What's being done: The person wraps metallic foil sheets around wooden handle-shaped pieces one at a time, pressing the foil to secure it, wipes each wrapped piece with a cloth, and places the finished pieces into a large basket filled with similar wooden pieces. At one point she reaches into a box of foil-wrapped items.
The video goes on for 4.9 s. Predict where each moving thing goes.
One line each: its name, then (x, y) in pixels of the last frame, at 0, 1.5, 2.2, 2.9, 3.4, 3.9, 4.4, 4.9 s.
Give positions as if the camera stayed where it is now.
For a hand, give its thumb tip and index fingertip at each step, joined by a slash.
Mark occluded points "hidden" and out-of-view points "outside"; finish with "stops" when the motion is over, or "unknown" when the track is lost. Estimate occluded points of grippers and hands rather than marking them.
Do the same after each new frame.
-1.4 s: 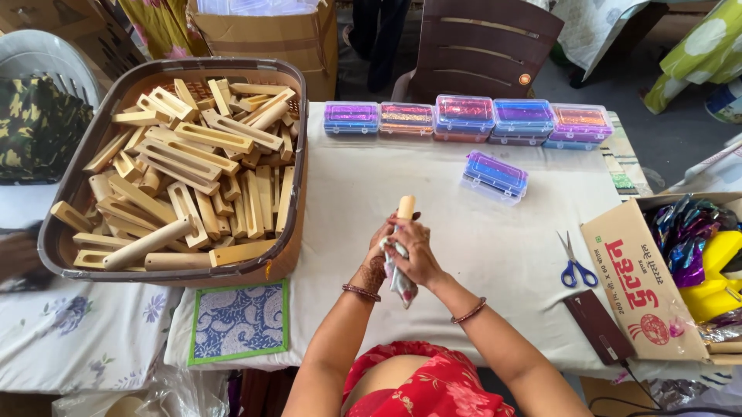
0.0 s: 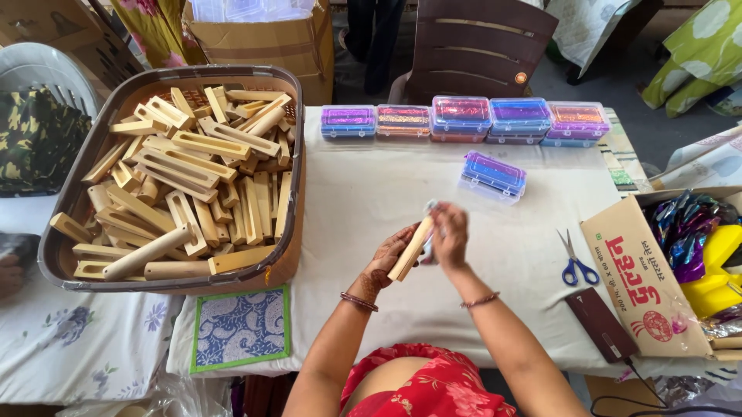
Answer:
floral wiping cloth: (429, 232) (429, 256) (434, 244) (409, 235) (439, 247) (397, 261) (425, 244) (424, 255)
left hand: (408, 236)/(417, 225) (390, 270)/(387, 253) stops
right hand: (428, 222)/(426, 212) (430, 246)/(425, 233) (432, 233)/(429, 225) (413, 243)/(404, 232) (436, 237)/(440, 228) (386, 258)/(390, 246) (417, 236)/(417, 225) (428, 258)/(425, 237)

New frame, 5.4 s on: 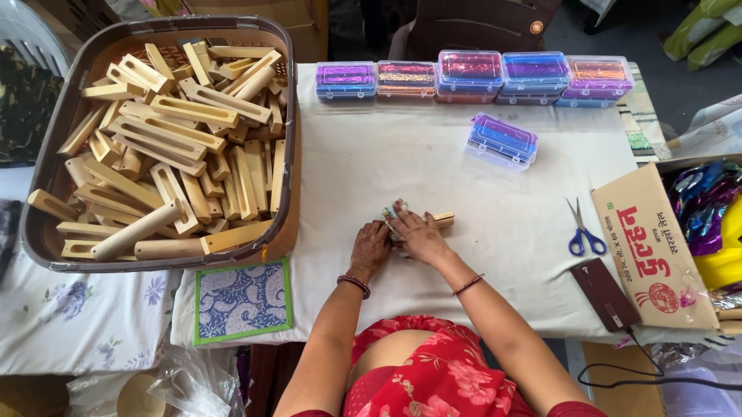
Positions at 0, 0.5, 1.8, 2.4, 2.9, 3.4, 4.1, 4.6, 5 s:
floral wiping cloth: (398, 222) (450, 213) (435, 218) (427, 217) (409, 227) (428, 214) (407, 225) (431, 207) (446, 210)
left hand: (390, 239)/(390, 227) (395, 238)/(393, 222) (410, 236)/(413, 215) (412, 226)/(419, 233) (403, 222)/(413, 231) (401, 214)/(414, 229) (402, 221)/(412, 229) (404, 217)/(415, 233) (414, 226)/(417, 237)
right hand: (403, 238)/(394, 211) (453, 218)/(446, 203) (437, 229)/(430, 210) (417, 237)/(420, 212) (409, 244)/(399, 226) (419, 233)/(414, 218) (404, 245)/(401, 222) (427, 225)/(422, 213) (442, 224)/(441, 205)

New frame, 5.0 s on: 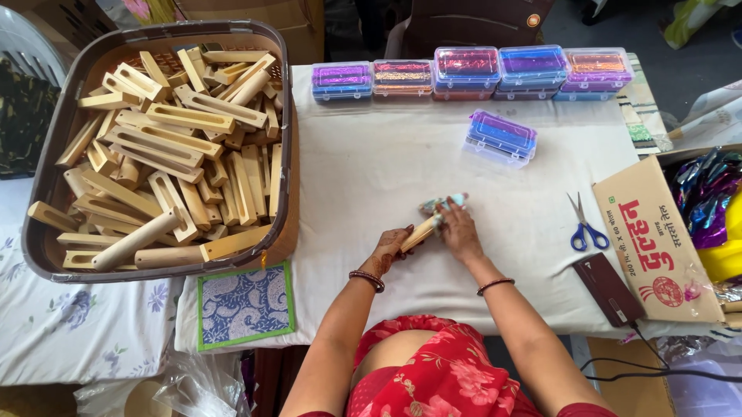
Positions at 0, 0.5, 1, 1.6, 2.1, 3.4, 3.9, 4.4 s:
slotted wooden handle: (422, 232) (416, 235) (425, 228) (412, 218) (421, 222) (420, 222) (420, 221) (412, 211)
floral wiping cloth: (444, 208) (426, 218) (409, 225) (421, 202) (448, 200) (449, 206) (443, 210) (417, 206)
left hand: (413, 226)/(417, 236) (405, 225)/(412, 234) (404, 226)/(410, 234) (400, 232)/(403, 219) (401, 221)/(400, 217) (401, 227)/(402, 220) (401, 238)/(402, 226) (398, 228)/(393, 212)
right hand: (441, 223)/(439, 203) (424, 234)/(418, 211) (414, 246)/(406, 226) (423, 218)/(419, 205) (448, 213)/(443, 196) (444, 224)/(444, 211) (452, 223)/(440, 212) (421, 229)/(413, 209)

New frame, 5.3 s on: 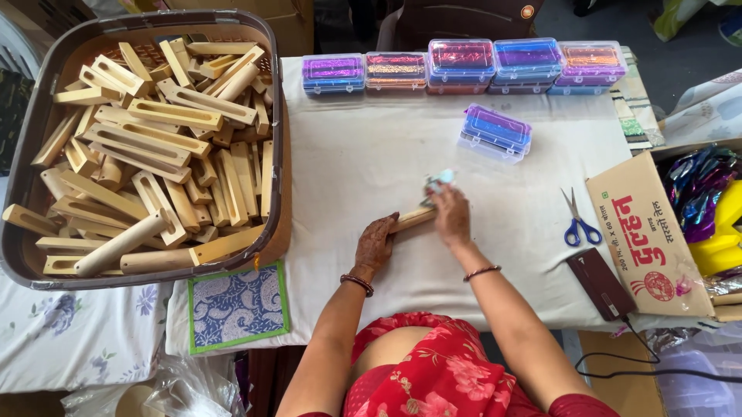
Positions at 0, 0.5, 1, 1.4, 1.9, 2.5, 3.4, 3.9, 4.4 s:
floral wiping cloth: (438, 188) (448, 192) (433, 195) (409, 210) (416, 201) (426, 198) (416, 199) (409, 199) (429, 189)
left hand: (392, 235)/(397, 215) (390, 233)/(393, 219) (389, 233)/(392, 220) (390, 233)/(392, 221) (390, 233)/(393, 221) (391, 235)/(393, 220) (415, 208)/(423, 210) (401, 199)/(413, 194) (413, 207)/(425, 204)
right hand: (434, 206)/(427, 194) (442, 212)/(441, 191) (431, 219)/(428, 199) (398, 229)/(399, 214) (414, 220)/(406, 206) (423, 219)/(418, 203) (417, 221)/(418, 205) (403, 222)/(403, 201) (414, 215)/(417, 196)

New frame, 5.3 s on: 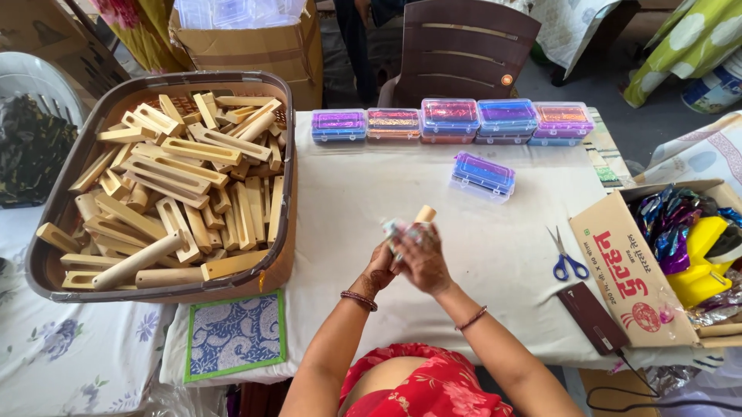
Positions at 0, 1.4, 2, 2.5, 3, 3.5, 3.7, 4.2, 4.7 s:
slotted wooden handle: (410, 237) (436, 242) (422, 256) (422, 256) (422, 256) (420, 260) (426, 235) (394, 248) (402, 263)
floral wiping cloth: (402, 234) (483, 235) (486, 230) (495, 234) (482, 229) (475, 237) stops
blue and silver foil sheet: hidden hidden (653, 201) (611, 209) (424, 216) (371, 232) (382, 250) (399, 255) (409, 255)
left hand: (397, 233)/(411, 235) (447, 254)/(438, 231) (499, 251)/(491, 225) (581, 214)/(576, 202) (401, 234)/(389, 221) (351, 253)/(347, 232) (355, 251)/(358, 243) (381, 245)/(387, 238) (390, 252)/(395, 242)
right hand: (397, 251)/(400, 233) (643, 208)/(685, 209) (641, 204)/(651, 216) (581, 231)/(587, 227) (468, 255)/(455, 246) (425, 250)/(417, 248) (436, 237)/(430, 228) (400, 259)/(395, 239) (414, 267)/(407, 253)

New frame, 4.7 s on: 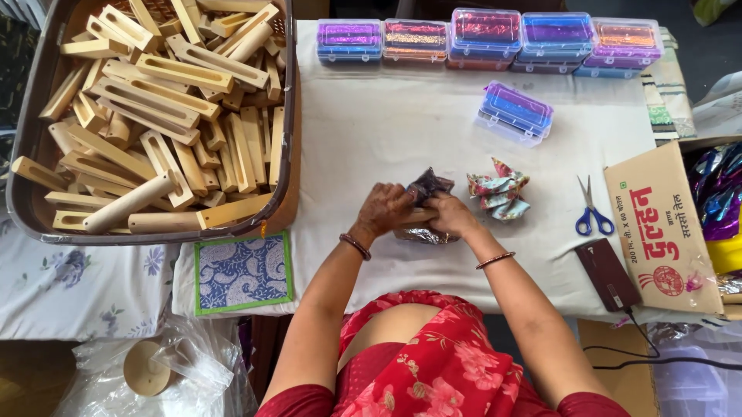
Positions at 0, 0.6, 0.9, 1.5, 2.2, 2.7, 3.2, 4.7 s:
slotted wooden handle: (416, 215) (429, 217) (432, 219) (425, 217) (422, 213) hidden hidden hidden
left hand: (405, 205)/(410, 194) (413, 213)/(408, 198) (414, 226)/(418, 214) (417, 223)/(417, 219) (422, 227)/(415, 217) (413, 216)/(409, 211) (415, 212)/(407, 209) (404, 203)/(403, 198)
right hand: (429, 221)/(423, 205) (448, 225)/(438, 203) (453, 205)/(457, 190) (454, 219)/(462, 214) (451, 218)/(453, 208) (462, 212)/(461, 206) (460, 215)/(464, 206) (429, 220)/(425, 202)

